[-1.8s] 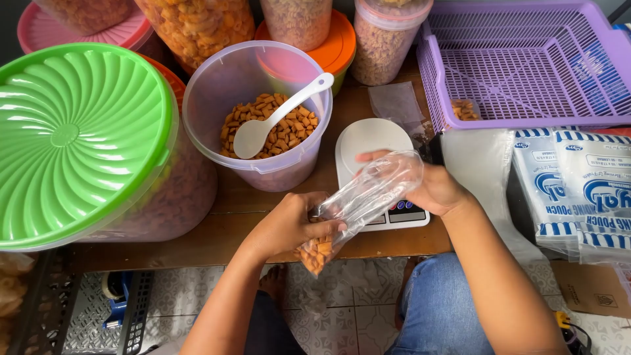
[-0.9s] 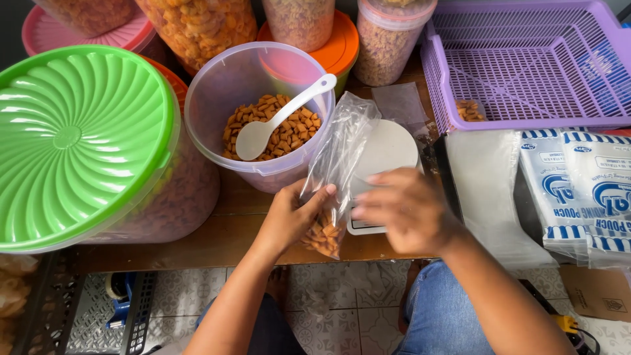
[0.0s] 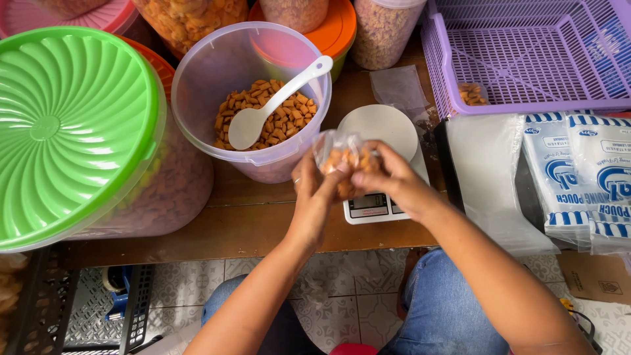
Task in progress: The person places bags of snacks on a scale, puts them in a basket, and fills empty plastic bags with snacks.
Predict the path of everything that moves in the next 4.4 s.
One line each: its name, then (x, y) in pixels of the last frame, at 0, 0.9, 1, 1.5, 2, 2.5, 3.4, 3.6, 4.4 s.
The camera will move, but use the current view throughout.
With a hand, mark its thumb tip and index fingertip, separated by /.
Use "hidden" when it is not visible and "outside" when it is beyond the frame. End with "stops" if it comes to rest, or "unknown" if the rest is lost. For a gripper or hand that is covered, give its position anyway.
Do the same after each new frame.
filled clear snack bag: (347, 166) (379, 135) (379, 135) (379, 135) (369, 132) (435, 57) (456, 63) (451, 72) (458, 57)
left hand: (350, 160)/(324, 138) (348, 146)/(348, 137) (348, 152)/(348, 144) (345, 154)/(343, 147) (374, 143)/(344, 120) (446, 75)/(417, 46) (460, 74)/(460, 60) (430, 93)/(437, 82) (421, 141)/(423, 132)
right hand: (352, 175)/(354, 147) (404, 117)/(407, 113) (406, 120)/(408, 115) (403, 122)/(404, 119) (382, 130)/(392, 126) (451, 64)/(455, 65) (462, 52)/(458, 47) (451, 46)/(446, 44) (475, 121)/(486, 113)

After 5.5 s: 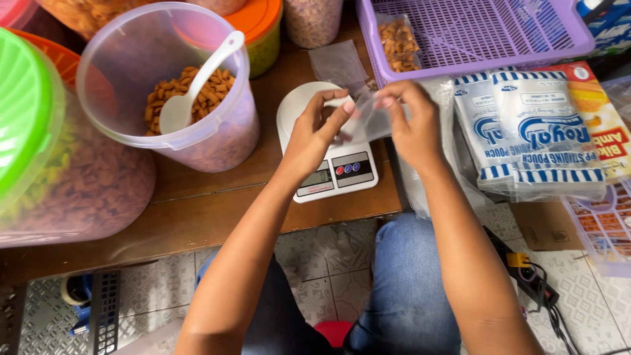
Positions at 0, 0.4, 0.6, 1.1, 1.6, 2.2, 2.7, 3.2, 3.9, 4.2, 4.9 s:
clear plastic bag: (380, 118) (322, 151) (295, 159) (270, 182) (263, 185) (265, 176) (267, 170) (252, 173) (246, 180) (227, 182) (226, 177)
white plastic spoon: (197, 87) (197, 87) (197, 87) (197, 87) (197, 87) (197, 87) (197, 87) (197, 87) (197, 87) (197, 87) (224, 47)
left hand: (354, 108)/(348, 103) (301, 154)/(284, 167) (283, 156)/(271, 175) (254, 175)/(252, 189) (239, 170)/(249, 181) (265, 183)/(256, 191) (238, 163)/(246, 165) (261, 180)/(262, 172) (261, 192)/(238, 181) (214, 188)/(206, 176) (193, 189)/(203, 172)
right hand: (385, 95)/(379, 99) (294, 175)/(316, 157) (283, 186)/(299, 176) (268, 171)/(273, 164) (280, 165)/(270, 154) (282, 159)/(276, 153) (277, 153)/(288, 144) (262, 176)/(258, 178) (262, 191)/(242, 179) (224, 165)/(217, 167) (228, 27)/(234, 42)

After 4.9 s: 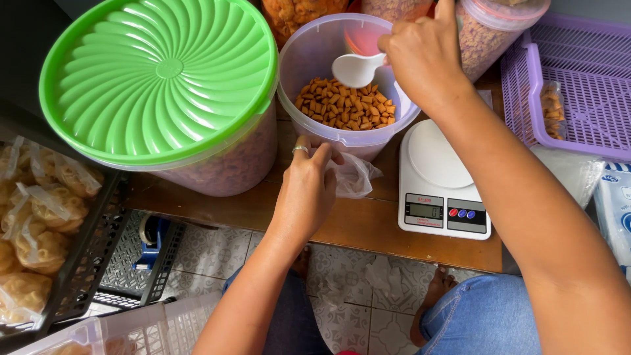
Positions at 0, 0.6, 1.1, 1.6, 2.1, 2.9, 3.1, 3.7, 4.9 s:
clear plastic bag: (353, 176) (354, 172) (357, 174) (354, 176) (361, 184) (371, 203) (366, 199) (362, 197) (358, 180)
white plastic spoon: (381, 61) (383, 96) (370, 102) (398, 83) (422, 132) (429, 158) (416, 163) (390, 75) (379, 111)
left hand: (319, 176)/(336, 164) (322, 169)/(336, 157) (322, 169)/(338, 156) (321, 174)/(352, 153) (338, 176)/(354, 155) (364, 191)/(358, 189) (353, 190)/(347, 189) (347, 194)/(370, 175) (339, 177)/(359, 169)
right hand: (393, 46)/(392, 59) (406, 88)/(386, 88) (397, 91)/(379, 94) (437, 80)/(418, 77) (472, 134)/(450, 124) (483, 156)/(453, 153) (485, 157)/(446, 161) (420, 77)/(413, 71) (402, 96)/(395, 95)

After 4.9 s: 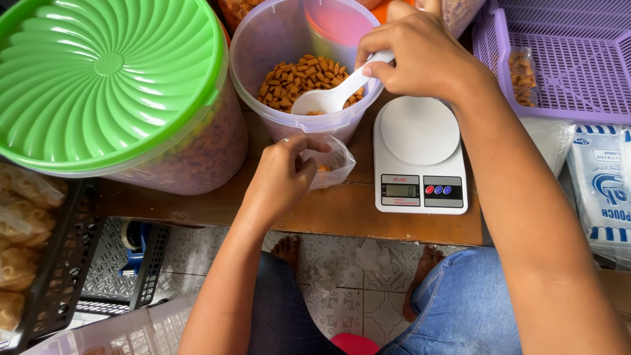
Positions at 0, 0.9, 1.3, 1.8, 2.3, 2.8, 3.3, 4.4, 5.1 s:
clear plastic bag: (328, 165) (338, 179) (335, 180) (340, 169) (340, 179) (344, 167) (330, 160) (309, 172) (323, 166)
white plastic spoon: (345, 91) (397, 105) (381, 127) (363, 85) (354, 118) (347, 144) (319, 199) (346, 97) (347, 93)
left hand: (308, 163)/(329, 153) (328, 167)/(338, 143) (327, 159)/(339, 151) (327, 159)/(340, 134) (278, 123)/(288, 115) (339, 163)/(336, 153) (323, 170)/(323, 172) (280, 172)/(317, 160) (303, 164)/(327, 148)
right hand: (368, 73)/(360, 72) (443, 92)/(440, 93) (422, 101)/(430, 123) (392, 135)/(397, 113) (361, 173)/(362, 164) (361, 169)/(358, 162) (364, 183)/(342, 183) (379, 76)/(363, 79) (382, 71)/(366, 73)

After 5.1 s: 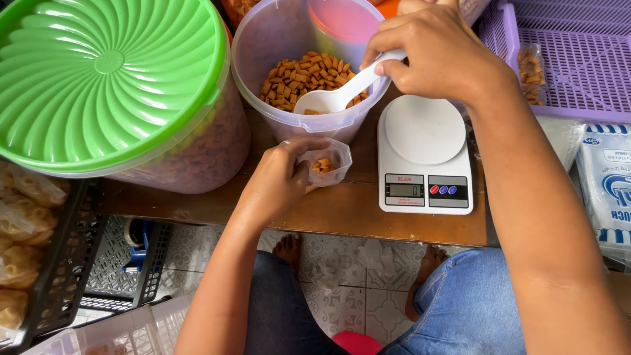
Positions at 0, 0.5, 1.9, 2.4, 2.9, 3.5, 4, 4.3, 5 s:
clear plastic bag: (325, 165) (344, 167) (335, 173) (332, 165) (332, 163) (339, 168) (342, 175) (341, 177) (349, 180)
white plastic spoon: (350, 90) (385, 64) (368, 44) (302, 69) (342, 97) (373, 56) (386, 106) (376, 123) (340, 94)
left hand: (304, 163)/(329, 147) (328, 163)/(344, 135) (313, 175)/(337, 148) (314, 172)/(335, 143) (313, 168)/(334, 142) (322, 172)/(341, 141) (328, 169)/(340, 161) (327, 171)/(342, 153) (327, 168)/(358, 153)
right hand: (386, 68)/(369, 69) (434, 50)/(423, 46) (411, 38)/(414, 36) (325, 61)/(321, 61) (375, 77)/(365, 72) (424, 39)/(419, 38) (441, 94)/(441, 84) (429, 108)/(436, 105) (430, 111)/(382, 115)

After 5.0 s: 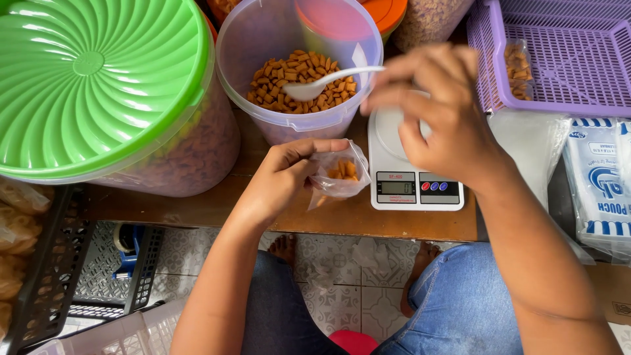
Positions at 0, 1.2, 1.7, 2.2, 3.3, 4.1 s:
clear plastic bag: (338, 175) (370, 164) (362, 168) (351, 176) (347, 173) (341, 167)
white plastic spoon: (326, 80) (326, 80) (326, 80) (326, 80) (300, 61) (340, 78)
left hand: (316, 164)/(347, 148) (357, 167)/(351, 149) (360, 187)/(356, 174) (347, 171)/(336, 182) (334, 179)/(347, 161) (319, 171)/(342, 150)
right hand: (417, 104)/(368, 109) (394, 149)/(394, 145) (377, 165)/(380, 168) (349, 190)/(355, 166) (318, 60)/(324, 56) (378, 55)/(364, 54)

